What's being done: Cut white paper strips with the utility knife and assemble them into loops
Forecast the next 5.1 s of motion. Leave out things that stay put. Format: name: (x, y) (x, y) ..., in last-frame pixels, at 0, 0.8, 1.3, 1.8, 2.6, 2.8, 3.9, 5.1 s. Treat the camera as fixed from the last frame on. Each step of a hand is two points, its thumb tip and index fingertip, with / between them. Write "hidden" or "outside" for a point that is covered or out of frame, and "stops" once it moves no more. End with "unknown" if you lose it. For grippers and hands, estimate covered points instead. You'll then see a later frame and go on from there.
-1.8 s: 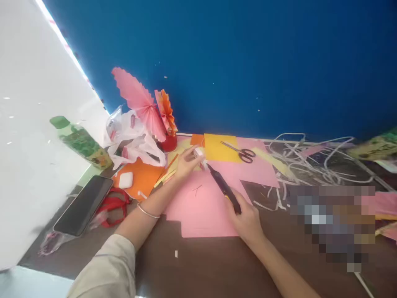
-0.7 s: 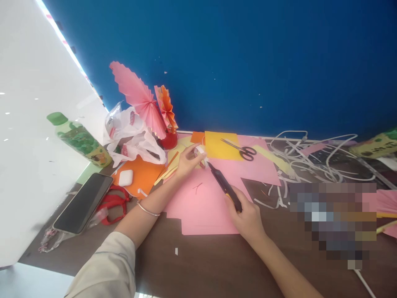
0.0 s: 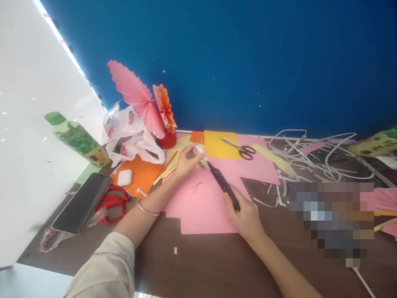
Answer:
black and yellow utility knife: (224, 185) (234, 183) (249, 176) (236, 172) (218, 167) (221, 165) (232, 193) (236, 190)
white tape ring: (200, 155) (200, 155) (228, 179) (225, 178) (209, 177) (208, 176) (201, 170) (199, 168)
left hand: (206, 152)/(201, 144) (201, 149)/(199, 144) (233, 178)/(231, 171) (229, 189)/(223, 171) (206, 163)/(206, 172) (208, 170)/(197, 177) (202, 168)/(195, 169) (202, 169)/(195, 169)
right hand: (226, 195)/(224, 184) (232, 194)/(233, 183) (238, 189)/(241, 181) unknown

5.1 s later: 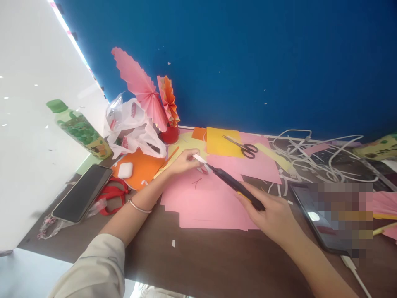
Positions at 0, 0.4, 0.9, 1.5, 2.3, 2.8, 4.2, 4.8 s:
left hand: (204, 164)/(197, 164) (203, 164)/(196, 163) (203, 162)/(195, 161) (201, 156)/(191, 160) (203, 154)/(191, 161) (204, 152)/(192, 160) (200, 153)/(189, 160) (198, 151)/(186, 160)
right hand: (241, 195)/(236, 183) (240, 196)/(235, 183) (241, 197)/(235, 186) (241, 196)/(236, 187) (237, 198)/(234, 192) stops

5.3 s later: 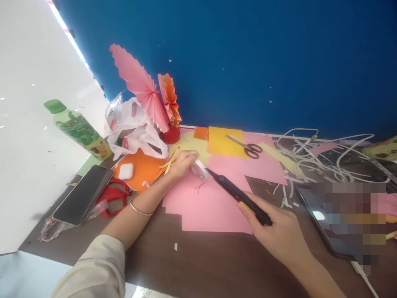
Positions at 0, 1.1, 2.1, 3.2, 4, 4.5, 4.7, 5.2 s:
left hand: (198, 154)/(188, 161) (197, 155)/(188, 160) (196, 158)/(187, 163) (198, 155)/(185, 161) (200, 149)/(196, 162) (204, 155)/(191, 162) stops
right hand: (245, 204)/(241, 194) (240, 202)/(237, 195) (236, 204)/(233, 197) (238, 208)/(234, 202) (241, 206)/(237, 198) (238, 207)/(234, 199) stops

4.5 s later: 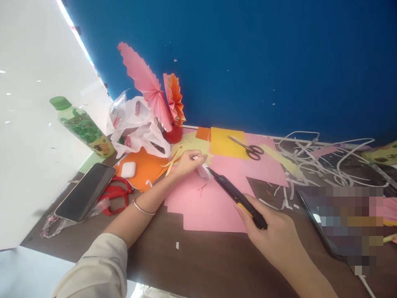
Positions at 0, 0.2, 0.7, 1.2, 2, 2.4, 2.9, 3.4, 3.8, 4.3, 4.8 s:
black and yellow utility knife: (239, 197) (238, 198) (239, 199) (241, 199) (242, 198) (241, 199) (243, 203) (246, 198) (261, 189) (257, 187) (248, 197)
white tape ring: (203, 170) (203, 170) (203, 170) (203, 169) (204, 175) (203, 174) (203, 173) (204, 170) (211, 175) (214, 174) (208, 172)
left hand: (207, 156)/(194, 162) (205, 155)/(193, 161) (203, 154)/(191, 161) (203, 153)/(192, 161) (210, 159)/(193, 164) (208, 159)/(192, 163) (205, 156)/(192, 164) (202, 149)/(195, 162) (212, 163)/(220, 167) (212, 163)/(217, 165) (211, 159)/(199, 171)
right hand: (241, 207)/(237, 200) (241, 207)/(237, 200) (241, 208)/(238, 201) (244, 209)/(240, 200) (245, 207)/(241, 204) (246, 209)/(242, 207) (246, 212)/(243, 208) (250, 207)/(245, 199) (263, 196)/(261, 190) (257, 195)/(257, 190) (252, 207)/(249, 198)

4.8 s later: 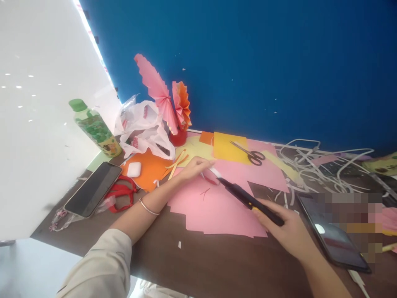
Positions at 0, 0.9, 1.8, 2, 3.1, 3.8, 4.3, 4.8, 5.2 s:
left hand: (215, 163)/(203, 173) (215, 167)/(197, 169) (214, 164)/(197, 168) (212, 164)/(197, 168) (210, 160)/(200, 166) (212, 162)/(205, 169) (216, 169)/(212, 177) stops
right hand: (254, 210)/(251, 202) (249, 211)/(244, 202) (253, 214)/(246, 205) (253, 216)/(247, 205) (248, 212)/(244, 207) (254, 209)/(249, 208) (250, 209)/(246, 207) stops

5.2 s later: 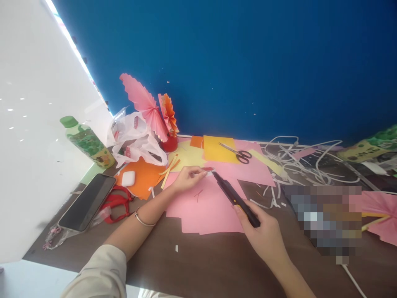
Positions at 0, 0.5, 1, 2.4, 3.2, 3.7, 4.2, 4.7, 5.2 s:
black and yellow utility knife: (236, 198) (236, 198) (234, 198) (250, 176) stops
left hand: (207, 172)/(202, 180) (208, 173)/(203, 180) (207, 172)/(203, 180) (190, 155)/(209, 162) (190, 166)/(207, 159) (207, 179)/(214, 167) (205, 176)/(212, 166) (204, 177)/(211, 167) (207, 180)/(211, 165)
right hand: (236, 208)/(235, 202) (237, 209)/(234, 201) (234, 209)/(233, 203) (204, 181)/(202, 179) (234, 162)/(228, 161) (216, 182)/(205, 180) (214, 179)/(202, 182) stops

